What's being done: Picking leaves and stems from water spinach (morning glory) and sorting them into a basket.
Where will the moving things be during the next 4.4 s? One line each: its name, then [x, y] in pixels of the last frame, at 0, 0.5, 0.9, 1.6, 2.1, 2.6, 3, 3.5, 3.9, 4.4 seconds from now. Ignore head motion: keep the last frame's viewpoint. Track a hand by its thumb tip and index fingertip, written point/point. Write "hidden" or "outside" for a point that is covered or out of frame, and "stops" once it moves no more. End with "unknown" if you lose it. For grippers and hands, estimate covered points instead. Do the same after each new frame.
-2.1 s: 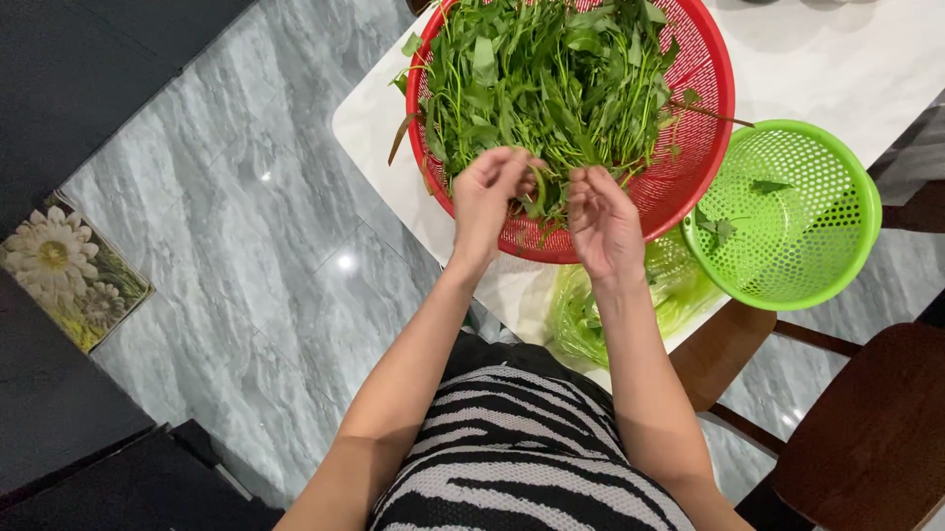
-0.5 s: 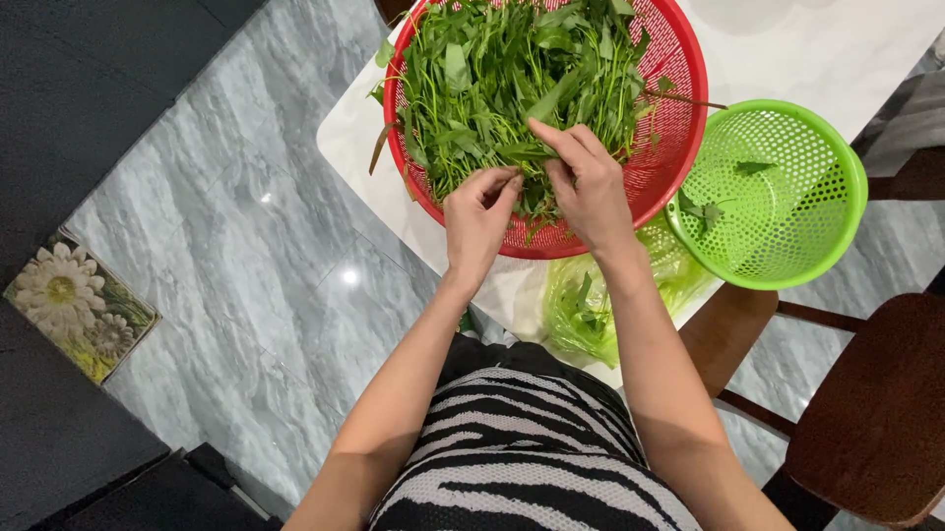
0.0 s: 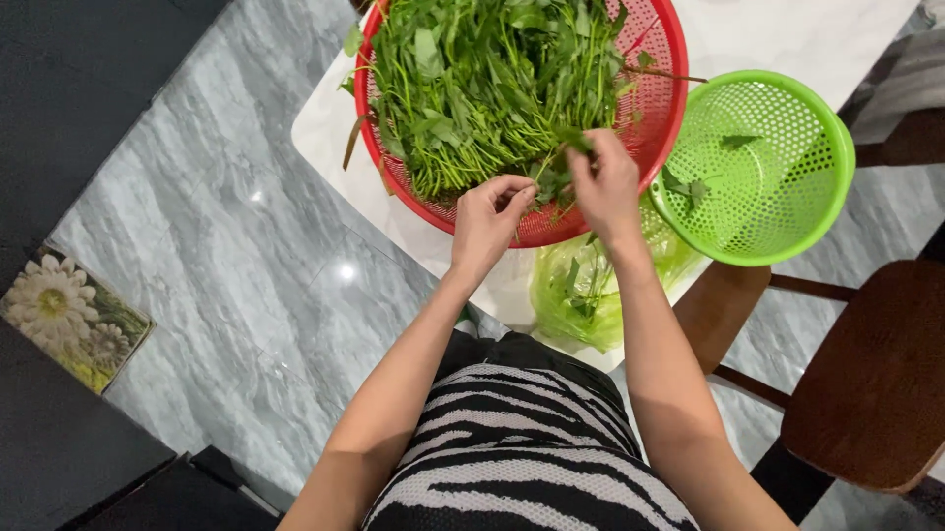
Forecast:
water spinach stalk: [540, 186] [633, 256] hidden hidden hidden hidden hidden hidden hidden hidden
water spinach stalk: hidden hidden hidden hidden [506, 166] [494, 162] [450, 157] [488, 166] [597, 259] hidden
water spinach leaf: [573, 142] [662, 161] [721, 173] stops
long water spinach leaf: hidden hidden hidden hidden hidden [504, 135] [480, 164] [535, 145] [762, 164] [735, 175]
left hand: [530, 190]/[531, 185] [633, 252]/[632, 245] [604, 279]/[607, 267] [440, 175]/[443, 164] [491, 162]/[496, 144] [478, 170]/[487, 160] [441, 152]/[447, 141] [473, 161]/[483, 151] [591, 270]/[592, 266] [595, 280]/[596, 255]
right hand: [577, 148]/[574, 139] [716, 183]/[743, 159] [666, 213]/[670, 217] [494, 171]/[494, 175] [514, 198]/[504, 193] [520, 138]/[512, 135] [493, 175]/[486, 176] [533, 163]/[523, 166] [720, 165]/[709, 159] [721, 186]/[756, 175]

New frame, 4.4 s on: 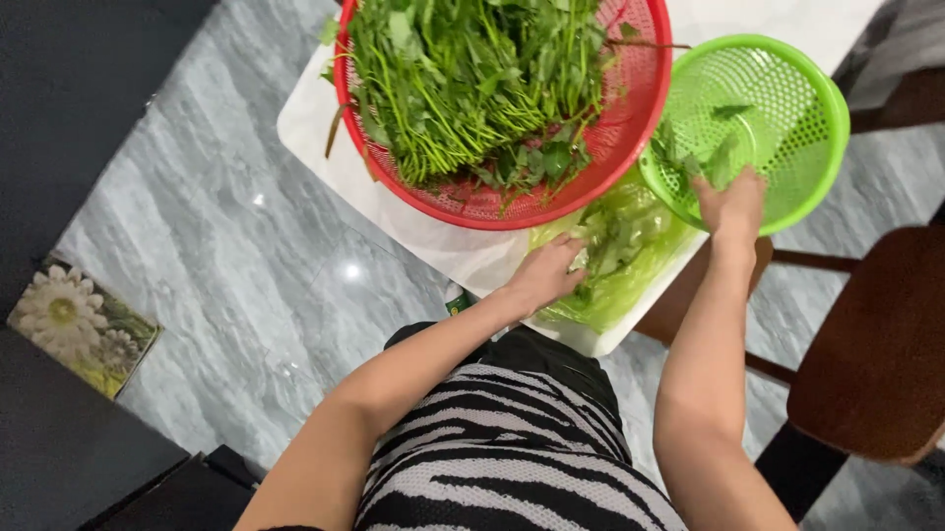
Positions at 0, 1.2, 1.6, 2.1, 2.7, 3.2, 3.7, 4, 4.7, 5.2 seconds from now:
water spinach stalk: hidden [459, 132] [455, 142] [456, 136] [419, 139] [447, 165] [430, 157] [445, 152] [616, 260] hidden
long water spinach leaf: [721, 159] [670, 196] [670, 196] [670, 196] [670, 196] [670, 196] [670, 196] [670, 196] hidden hidden
small bunch of spinach leaves: hidden hidden hidden [540, 100] [549, 129] [537, 133] [500, 192] [509, 189] [695, 149] [695, 149]
left hand: [582, 271]/[583, 246] [450, 135]/[461, 123] [445, 141]/[455, 128] [469, 165]/[464, 155] [413, 146]/[425, 133] [447, 169]/[462, 158] [415, 143]/[426, 131] [428, 144]/[439, 132] [599, 274]/[600, 267] [574, 274]/[584, 261]
right hand: [711, 170]/[746, 157] [483, 203]/[480, 202] [510, 147]/[507, 152] [469, 128]/[467, 124] [472, 138]/[460, 129] [475, 131]/[478, 124] [457, 190]/[453, 187] [479, 175]/[472, 179] [715, 173]/[742, 158] [632, 189]/[640, 176]

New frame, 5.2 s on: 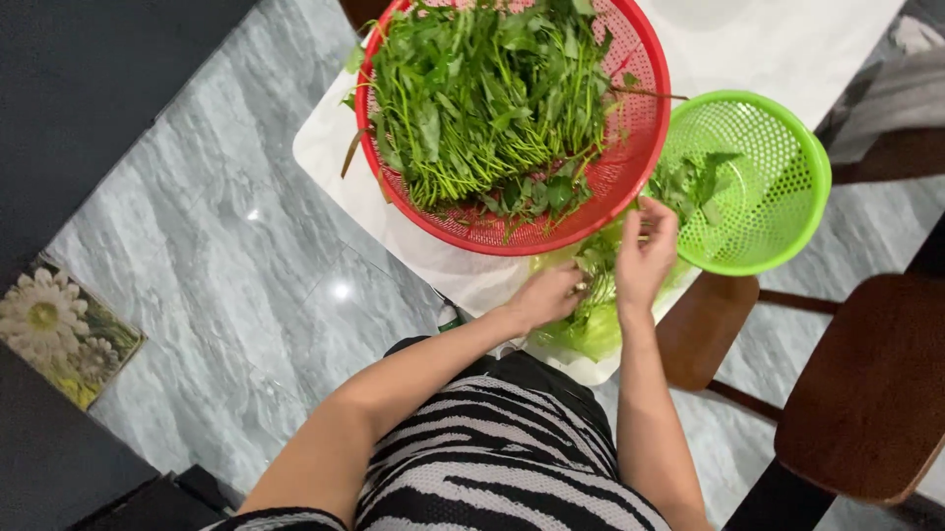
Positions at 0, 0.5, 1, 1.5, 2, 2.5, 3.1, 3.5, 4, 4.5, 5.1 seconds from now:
water spinach stalk: hidden hidden [408, 194] [434, 193] [421, 194] [480, 204] hidden hidden hidden hidden hidden
left hand: [572, 292]/[582, 281] [394, 208]/[392, 199] [397, 188]/[404, 181] [412, 181]/[424, 173] [403, 189]/[401, 173] [468, 206]/[468, 201] [577, 300]/[567, 282] [489, 201]/[494, 202] [421, 209]/[430, 206] [396, 154]/[387, 148] [447, 159]/[454, 153]
right hand: [631, 213]/[639, 201] [421, 197]/[422, 181] [409, 204]/[410, 200] [457, 199]/[450, 200] [438, 181]/[431, 185] [525, 166]/[515, 168] [711, 202]/[743, 194] [638, 187]/[633, 193] [486, 194]/[484, 188] [407, 204]/[419, 193] [475, 124]/[475, 93]

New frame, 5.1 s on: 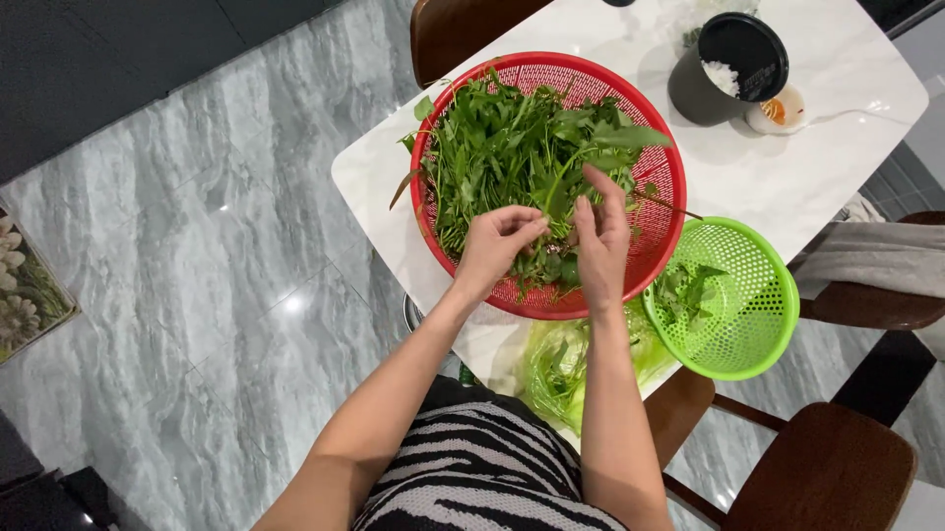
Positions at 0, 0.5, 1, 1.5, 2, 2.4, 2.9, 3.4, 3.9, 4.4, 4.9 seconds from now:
water spinach stalk: [558, 184] [572, 222] [578, 208] [584, 208] [568, 225] [511, 197] [512, 204] [536, 212] [629, 290] hidden hidden
small bunch of spinach leaves: hidden hidden hidden hidden [620, 257] [539, 271] [548, 265] [538, 265] [712, 263] stops
left hand: [539, 223]/[543, 218] [561, 233]/[570, 231] [553, 232]/[548, 224] [551, 233]/[548, 224] [541, 237]/[543, 235] [509, 202]/[516, 198] [511, 209]/[519, 205] [533, 218]/[536, 210] [616, 302]/[616, 301] [586, 370]/[582, 362] [498, 249]/[489, 237]
right hand: [583, 200]/[587, 174] [586, 212]/[581, 209] [601, 200]/[605, 177] [611, 207]/[623, 189] [645, 208]/[637, 206] [552, 237]/[538, 239] [557, 235]/[545, 238] [544, 235]/[538, 232] [759, 261]/[741, 253] [726, 268]/[747, 259] [511, 230]/[513, 223]

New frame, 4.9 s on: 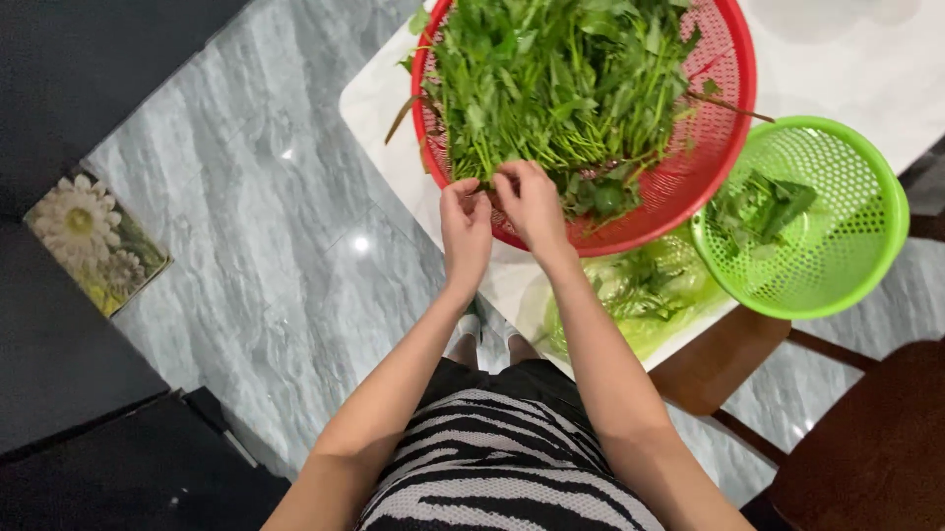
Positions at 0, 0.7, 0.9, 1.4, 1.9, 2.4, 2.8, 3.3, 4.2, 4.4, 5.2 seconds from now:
water spinach stalk: hidden [517, 112] [514, 128] [523, 148] [491, 137] [501, 150] [500, 148] [513, 146] [459, 121] [487, 133] [540, 129]
bunch of long spinach leaves: hidden hidden hidden [567, 147] [596, 153] [562, 146] [586, 166] [596, 159] [634, 177] [586, 181] [614, 190]
left hand: [486, 196]/[477, 183] [473, 171]/[475, 157] [511, 153]/[515, 136] [521, 171]/[526, 166] [497, 156]/[496, 153] [497, 165]/[504, 151] [481, 141]/[495, 132] [526, 166]/[528, 173] [454, 115]/[467, 110] [480, 118]/[496, 113] [535, 115]/[548, 108]
right hand: [500, 173]/[504, 164] [536, 160]/[534, 156] [538, 176]/[535, 169] [544, 159]/[534, 150] [559, 155]/[560, 142] [529, 159]/[527, 146] [546, 162]/[542, 158] [542, 148]/[540, 145] [576, 163]/[573, 153] [527, 175]/[520, 174] [567, 180]/[556, 182]

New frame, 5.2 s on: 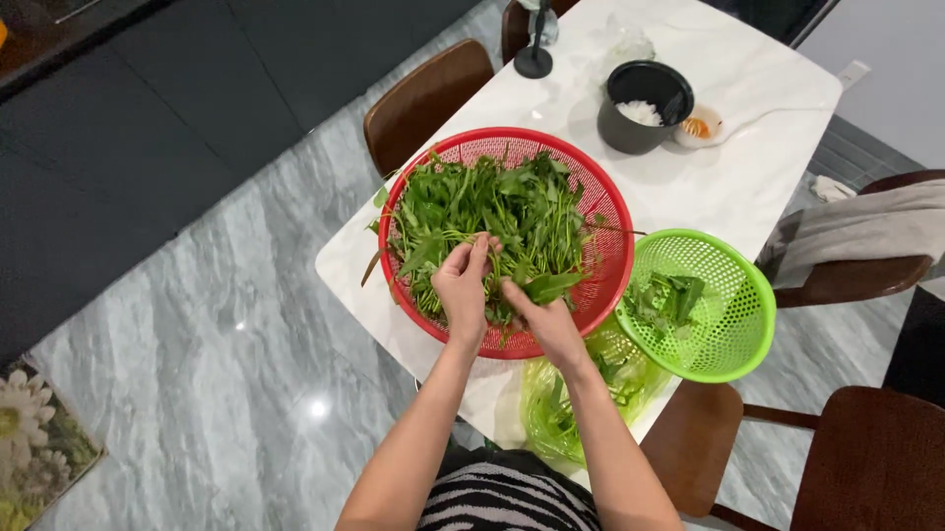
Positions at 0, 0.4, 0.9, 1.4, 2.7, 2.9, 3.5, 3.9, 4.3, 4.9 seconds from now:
water spinach stalk: [484, 251] [497, 263] [579, 393] hidden hidden hidden hidden hidden hidden hidden
water spinach stalk: hidden hidden hidden hidden [439, 268] [452, 269] [437, 248] [427, 255] [423, 252] [434, 255]
bunch of long spinach leaves: [549, 286] [582, 288] [684, 291] [640, 293] stops
left hand: [479, 241]/[487, 235] [485, 246]/[495, 242] [580, 402]/[570, 398] [500, 323]/[497, 316] [417, 282]/[418, 276] [434, 275]/[438, 264] [441, 271]/[443, 261] [431, 264]/[436, 259] [422, 261]/[419, 254] [438, 264]/[440, 258]
right hand: [512, 284]/[504, 288] [546, 284]/[540, 284] [644, 304]/[667, 298] [530, 274]/[530, 270] [470, 290]/[467, 284] [471, 295]/[469, 283] [466, 293]/[468, 272] [487, 265]/[478, 265] stops

